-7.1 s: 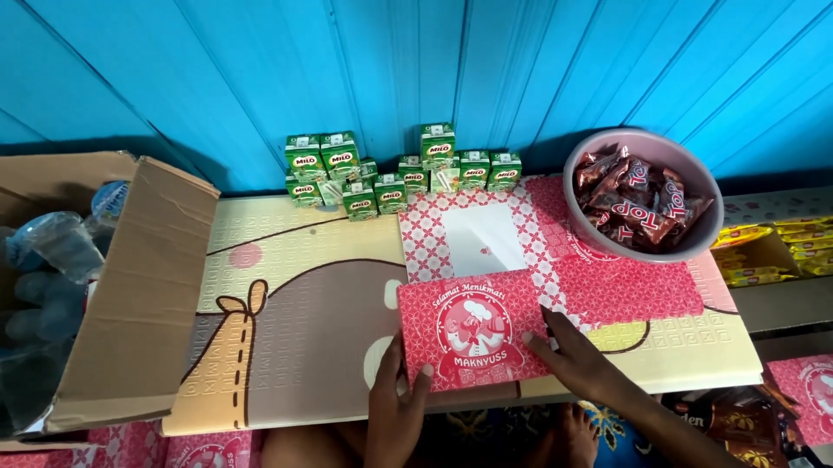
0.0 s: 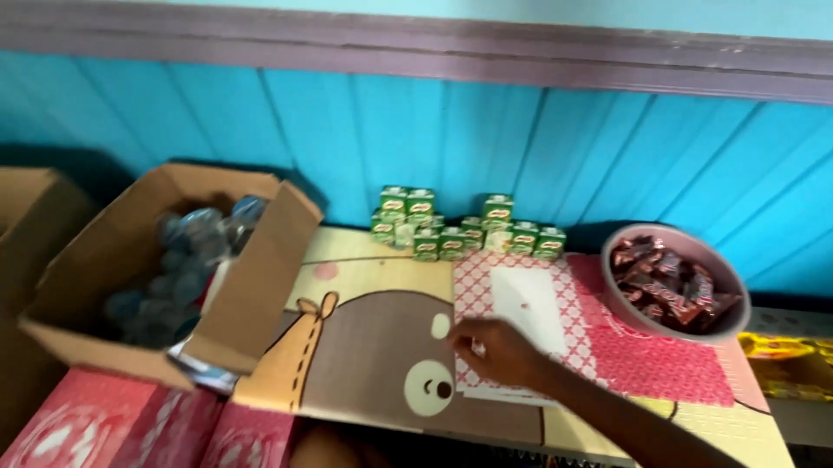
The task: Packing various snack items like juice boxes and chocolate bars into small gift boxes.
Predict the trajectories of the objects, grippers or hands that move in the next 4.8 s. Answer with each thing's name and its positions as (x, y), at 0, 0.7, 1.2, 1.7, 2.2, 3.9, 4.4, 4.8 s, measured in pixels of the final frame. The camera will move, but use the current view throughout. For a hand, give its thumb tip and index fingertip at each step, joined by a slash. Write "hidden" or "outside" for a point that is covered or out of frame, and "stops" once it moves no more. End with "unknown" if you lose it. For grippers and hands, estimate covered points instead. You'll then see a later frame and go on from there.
pink Maknyuss gift box: (247, 442) (247, 442) (247, 442) (247, 442) (247, 442) (382, 395) (510, 356) (525, 358)
right hand: (464, 349)/(451, 347) (408, 451)/(399, 454) (398, 465)/(388, 466) (404, 466)/(395, 466) (404, 464)/(393, 466) (453, 380)/(438, 369) (583, 377)/(586, 356) (597, 382)/(606, 353)

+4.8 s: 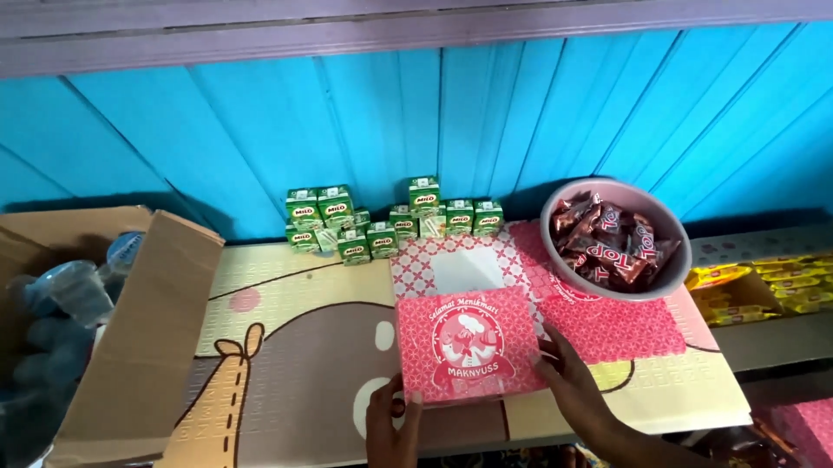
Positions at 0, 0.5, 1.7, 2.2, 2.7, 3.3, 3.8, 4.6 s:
left hand: (418, 397)/(405, 380) (450, 416)/(395, 370) (443, 393)/(425, 360) (446, 401)/(406, 361) (441, 402)/(404, 360) (396, 333)/(392, 300) (404, 322)/(400, 300) (398, 311)/(397, 298)
right hand: (535, 362)/(542, 328) (526, 399)/(535, 324) (527, 380)/(525, 334) (541, 309)/(548, 269) (549, 282)/(536, 280) (550, 281)/(529, 286) (551, 282)/(532, 291) (535, 307)/(530, 288)

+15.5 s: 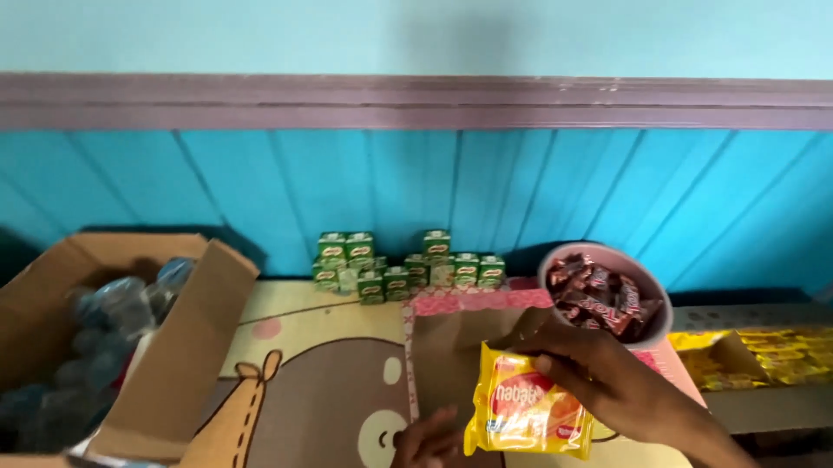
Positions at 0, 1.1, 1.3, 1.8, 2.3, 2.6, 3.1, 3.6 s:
yellow Nabati wafer pack: (530, 406) (476, 401) (477, 403) (477, 407) (472, 413) (465, 412) stops
right hand: (538, 364)/(509, 352) (512, 412)/(500, 398) (514, 416)/(506, 404) (512, 427)/(503, 408) (507, 432)/(497, 410) (502, 435)/(491, 412) (498, 431)/(493, 411) (496, 429)/(494, 412)

